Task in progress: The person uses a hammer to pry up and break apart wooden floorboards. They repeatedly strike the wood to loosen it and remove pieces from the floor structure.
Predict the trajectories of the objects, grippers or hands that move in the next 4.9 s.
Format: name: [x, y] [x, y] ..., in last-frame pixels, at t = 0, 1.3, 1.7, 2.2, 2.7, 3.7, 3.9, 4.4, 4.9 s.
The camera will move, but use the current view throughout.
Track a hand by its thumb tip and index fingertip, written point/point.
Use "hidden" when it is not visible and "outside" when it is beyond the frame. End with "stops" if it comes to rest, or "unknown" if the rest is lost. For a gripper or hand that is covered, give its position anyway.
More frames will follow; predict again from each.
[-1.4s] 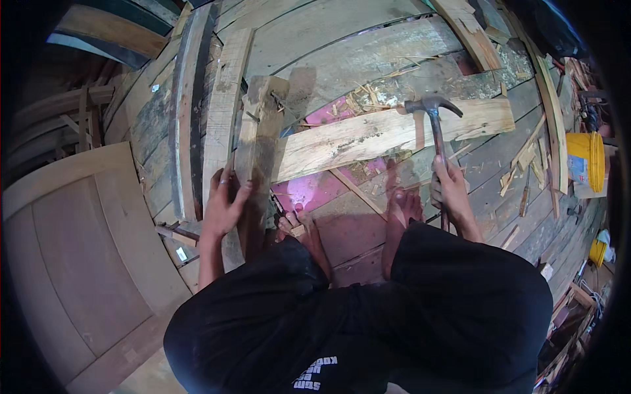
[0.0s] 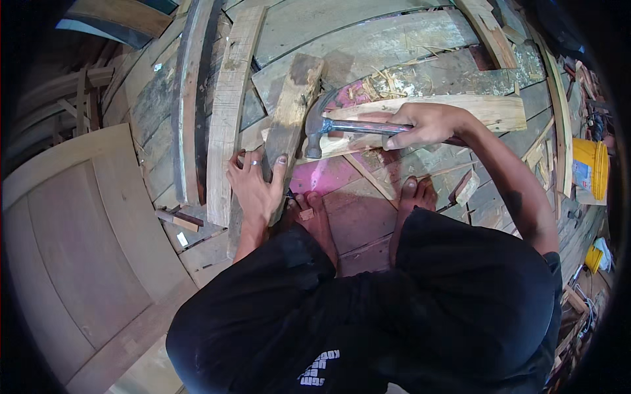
claw hammer: [347, 126] [395, 132] [371, 193] [368, 200] [333, 129] [345, 139] [346, 142] stops
dark weathered notched wood block: [283, 133] [276, 136] [276, 130] [276, 130] [275, 137] [279, 147] stops
long rusty nail: hidden hidden hidden hidden hidden [192, 188] [209, 223] [212, 213] [211, 213]
left hand: [282, 160]/[261, 150] [280, 159]/[252, 143] [323, 162]/[343, 146] [294, 127]/[302, 114] [257, 117]/[257, 123] [205, 181]/[208, 177] [222, 218]/[225, 219] [223, 213]/[227, 212] [224, 211]/[226, 211]
right hand: [391, 147]/[397, 146] [407, 173]/[413, 172] [403, 218]/[404, 207] [399, 212]/[399, 202] [367, 138]/[349, 127] [382, 163]/[368, 143] [381, 165]/[365, 145] [380, 170]/[366, 150] [378, 175]/[365, 147]

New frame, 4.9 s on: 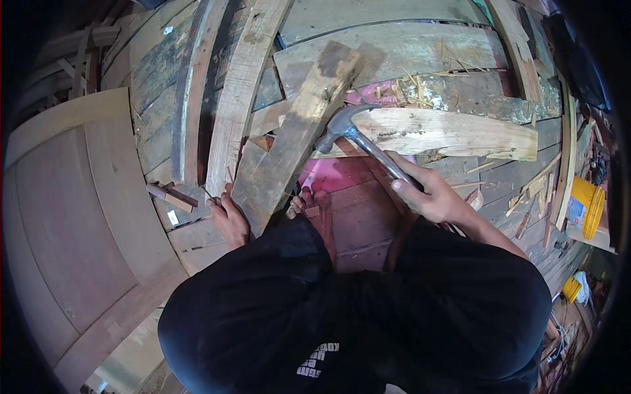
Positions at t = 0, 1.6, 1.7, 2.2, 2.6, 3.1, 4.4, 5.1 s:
claw hammer: [369, 148] [417, 85] [416, 100] [408, 92] [405, 95] [401, 104] [413, 119] [408, 116]
dark weathered notched wood block: [294, 136] [297, 85] [296, 97] [297, 88] [307, 84] [312, 84] [325, 78] [321, 78]
long rusty nail: [208, 194] [243, 83] [241, 74] [251, 85] [243, 96] [239, 99] [247, 110] [246, 117]
left hand: [222, 194]/[224, 193] [281, 117]/[235, 87] [273, 102]/[236, 92] [288, 124]/[243, 101] [289, 132]/[241, 115] [284, 135]/[237, 113] [285, 140]/[244, 120] [285, 143]/[241, 120]
right hand: [398, 184]/[387, 152] [453, 114]/[443, 95] [450, 131]/[439, 114] [445, 134]/[431, 111] [439, 145]/[429, 121] [431, 156]/[425, 135] [435, 165]/[427, 135] [435, 159]/[431, 142]

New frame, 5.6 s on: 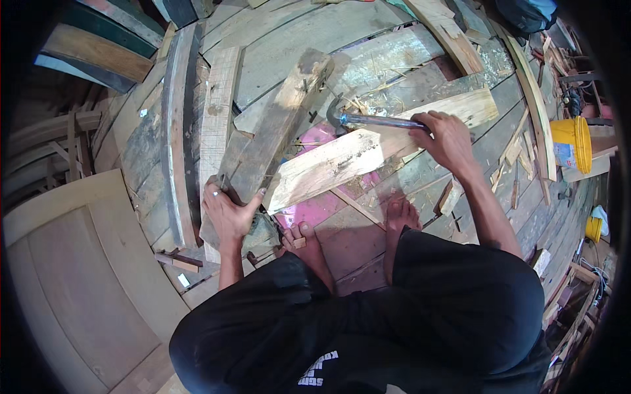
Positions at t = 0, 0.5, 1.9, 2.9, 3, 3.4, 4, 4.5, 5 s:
claw hammer: [370, 120] [332, 150] [347, 145] [299, 148] [292, 158] [319, 118] [345, 115] [391, 133] [392, 136]
dark weathered notched wood block: [273, 133] [270, 132] [248, 140] [261, 135] [262, 133] [257, 142] [261, 137] stops
long rusty nail: [222, 179] hidden hidden hidden hidden hidden hidden hidden [357, 168]
left hand: [262, 193]/[221, 185] [261, 192]/[220, 182] [223, 169]/[221, 160] [248, 189]/[217, 160] [249, 189]/[218, 161] [250, 182]/[220, 160] [252, 177]/[222, 158] [210, 152]/[216, 144] [347, 167]/[353, 156]
right hand: [415, 133]/[417, 122] [375, 171]/[378, 176] [395, 168]/[393, 152] [348, 170]/[352, 158] [342, 176]/[344, 162] [364, 148]/[350, 124] [383, 150]/[379, 140] [401, 170]/[398, 168] [367, 177]/[355, 170]

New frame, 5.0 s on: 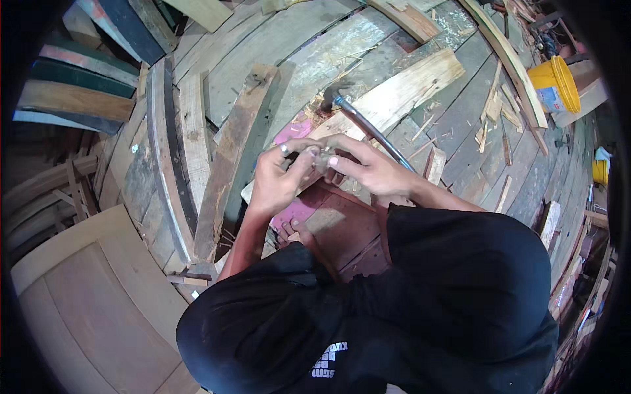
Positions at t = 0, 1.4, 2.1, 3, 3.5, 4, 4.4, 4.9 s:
claw hammer: [362, 121] [362, 121] [362, 115] [368, 110] [359, 111] [357, 78] [335, 72] [229, 148]
dark weathered notched wood block: [237, 148] [237, 148] [233, 155] [216, 164] [242, 134] [264, 116] stops
left hand: [311, 155]/[316, 143] [212, 227]/[199, 217] [230, 243]/[196, 228] [188, 217]/[179, 215] [213, 174]/[206, 178] [262, 165]/[232, 162] [262, 167]/[240, 159] [245, 170]/[231, 156]
right hand: [332, 160]/[322, 156] [572, 97]/[574, 98] [409, 133]/[409, 116] [397, 149]/[398, 140] [392, 141]/[388, 133] [396, 57]/[389, 43] outside [106, 95]/[131, 114]

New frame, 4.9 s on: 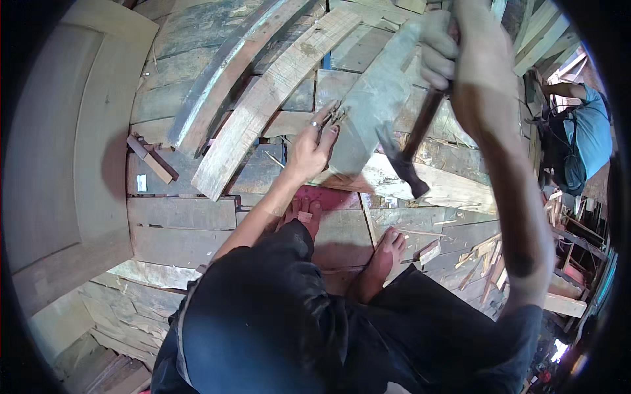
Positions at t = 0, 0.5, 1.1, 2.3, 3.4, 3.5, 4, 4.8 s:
claw hammer: [418, 133] [367, 100] [399, 138] [413, 149] [419, 191] [410, 177] [489, 267] [457, 254]
dark weathered notched wood block: [373, 98] [369, 109] [383, 102] [376, 98] [354, 110] [355, 107] [361, 111] [365, 118]
left hand: [332, 127]/[330, 103] [323, 130]/[324, 105] [327, 127]/[335, 109] [344, 92]/[346, 95] [381, 80]/[366, 72] [380, 83]/[367, 75] [377, 73]/[363, 70] [383, 95]/[384, 82]
right hand: outside/[433, 12] outside [527, 202]/[447, 136] [482, 97]/[460, 144] [485, 201]/[474, 205] [446, 140]/[441, 138] [538, 302]/[521, 303] [545, 282]/[517, 283]

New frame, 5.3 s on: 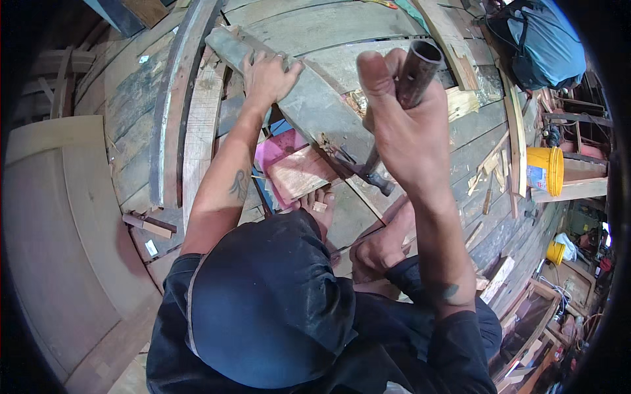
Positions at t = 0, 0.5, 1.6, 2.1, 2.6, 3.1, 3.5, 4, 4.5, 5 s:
claw hammer: [378, 153] [331, 154] [366, 209] [372, 209] [443, 255] [429, 185] [410, 184] [352, 138] [363, 149] [397, 187]
dark weathered notched wood block: [299, 98] [295, 94] [311, 93] [315, 93] [311, 96] [303, 84] [315, 98] [309, 99] [313, 95] [319, 97]
bent rusty nail: [332, 148] [332, 148] [337, 158] [339, 159] [402, 206] [359, 146] [310, 53] hidden hidden hidden
left hand: [299, 64]/[283, 56] [302, 68]/[287, 65] [315, 59]/[296, 54] [319, 61]/[300, 53] [310, 56]/[298, 45] [362, 151]/[377, 140] [313, 62]/[315, 58] [331, 79]/[331, 66] stops
right hand: [357, 54]/[379, 102] [296, 70]/[310, 77] [474, 295]/[433, 273] [458, 270]/[431, 272] [528, 310]/[492, 317] [571, 234]/[529, 255] [523, 131]/[481, 175] [341, 29]/[351, 101] [340, 103]/[347, 130] [431, 168]/[418, 199]

